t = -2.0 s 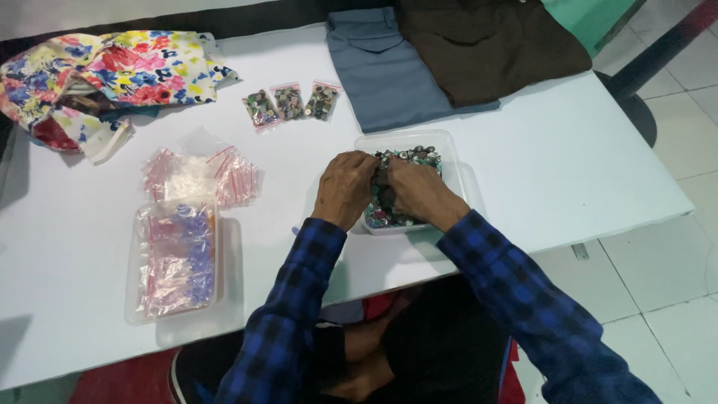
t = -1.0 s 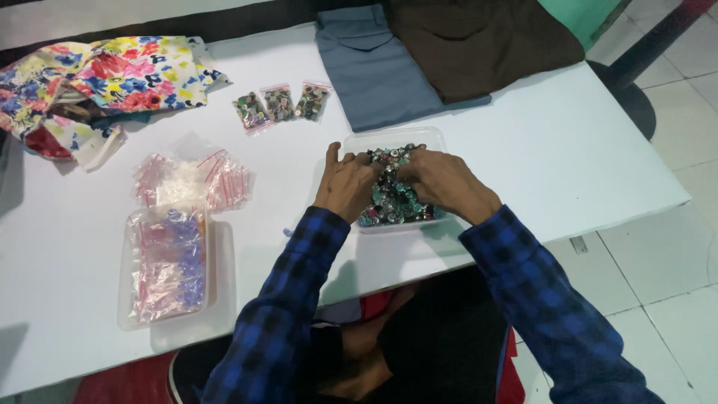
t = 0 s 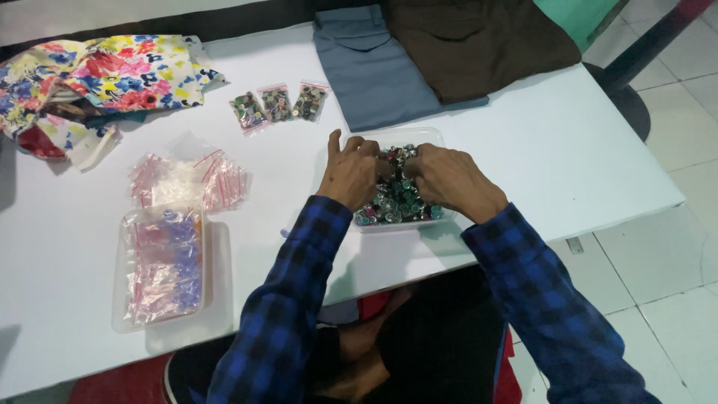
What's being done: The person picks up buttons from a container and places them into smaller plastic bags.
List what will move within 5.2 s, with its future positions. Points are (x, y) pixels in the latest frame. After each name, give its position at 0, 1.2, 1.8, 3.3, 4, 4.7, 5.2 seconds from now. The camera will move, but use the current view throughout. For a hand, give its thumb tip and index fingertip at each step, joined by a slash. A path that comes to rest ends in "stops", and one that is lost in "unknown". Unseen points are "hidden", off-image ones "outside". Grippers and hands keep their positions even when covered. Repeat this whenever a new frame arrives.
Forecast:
small purple button: hidden hidden hidden hidden (378, 170) (308, 228) (286, 260)
left hand: (369, 175)/(377, 173) (377, 178)/(387, 175) (370, 186)/(379, 174) (380, 179)/(379, 170) (383, 179)/(377, 166) (312, 234)/(304, 231) (289, 261)/(287, 255)
right hand: (421, 176)/(417, 174) (422, 168)/(418, 163) (423, 174)/(416, 176) (382, 173)/(374, 173) (387, 177)/(381, 163) (317, 231)/(310, 220) (298, 263)/(295, 260)

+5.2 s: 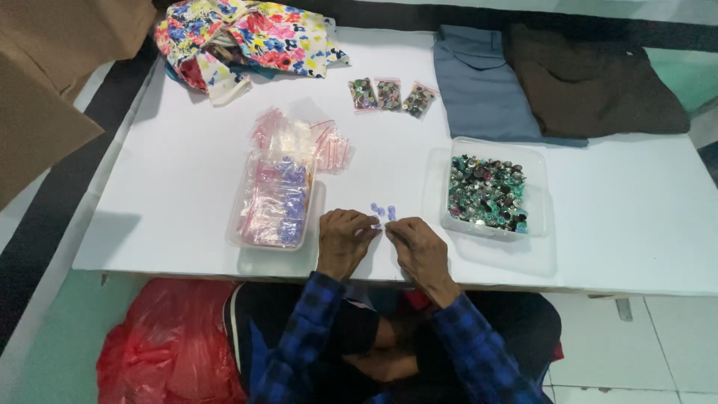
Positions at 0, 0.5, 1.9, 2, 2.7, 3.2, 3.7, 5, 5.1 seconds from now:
cluster of purple buttons: (383, 212) (382, 216) (380, 217) (380, 217) (381, 215) (383, 216) (397, 215) stops
left hand: (376, 230)/(378, 224) (378, 233)/(372, 211) (378, 231)/(376, 210) (379, 229)/(376, 212) (377, 227)/(375, 207) (376, 227)/(374, 214) (416, 220)/(419, 207) (475, 204)/(472, 207) (475, 207)/(471, 209)
right hand: (390, 232)/(388, 229) (390, 234)/(398, 209) (386, 228)/(390, 205) (387, 228)/(392, 205) (389, 226)/(394, 205) (390, 228)/(397, 204) (436, 233)/(440, 213) (509, 181)/(512, 185) (509, 176)/(509, 182)

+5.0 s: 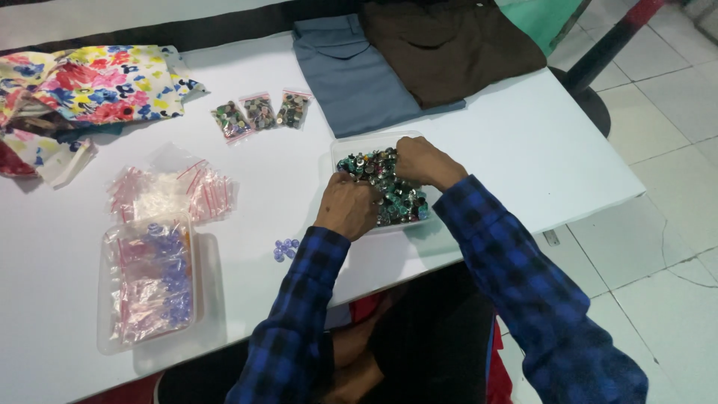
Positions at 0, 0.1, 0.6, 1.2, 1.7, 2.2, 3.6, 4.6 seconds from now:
left hand: (372, 204)/(371, 207) (373, 206)/(372, 208) (375, 207)/(371, 209) (377, 209)/(369, 208) (378, 207)/(369, 209) (373, 205)/(373, 201) (281, 268)/(274, 255) (233, 244)/(216, 225)
right hand: (400, 168)/(405, 170) (398, 163)/(403, 167) (396, 143)/(383, 141) (404, 151)/(403, 160) (404, 149)/(407, 163) (377, 162)/(373, 160) (286, 265)/(282, 249) (201, 185)/(192, 169)

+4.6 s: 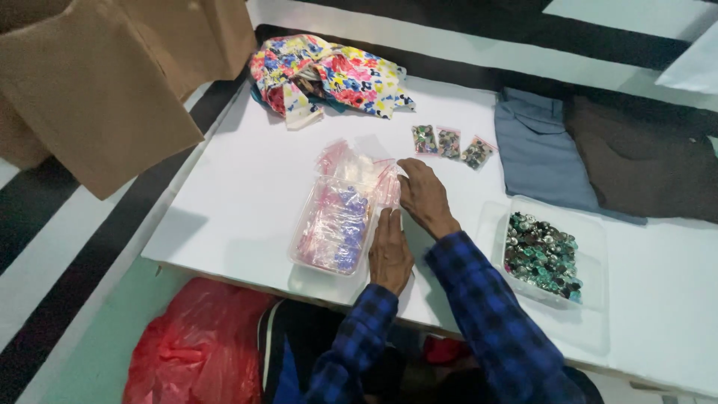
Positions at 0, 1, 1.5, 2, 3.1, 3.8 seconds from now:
small clear zip bag with red seal: (390, 180) (388, 170) (420, 170) (465, 228) (460, 227) (467, 246)
left hand: (400, 233)/(398, 212) (401, 231)/(399, 213) (415, 237)/(406, 214) (457, 226)/(443, 212) (447, 238)/(452, 229) (458, 261)/(463, 253)
right hand: (400, 177)/(398, 162) (402, 156)/(395, 155) (441, 168)/(435, 156) (488, 231)/(484, 227) (487, 248)/(478, 245) (485, 267)/(482, 261)

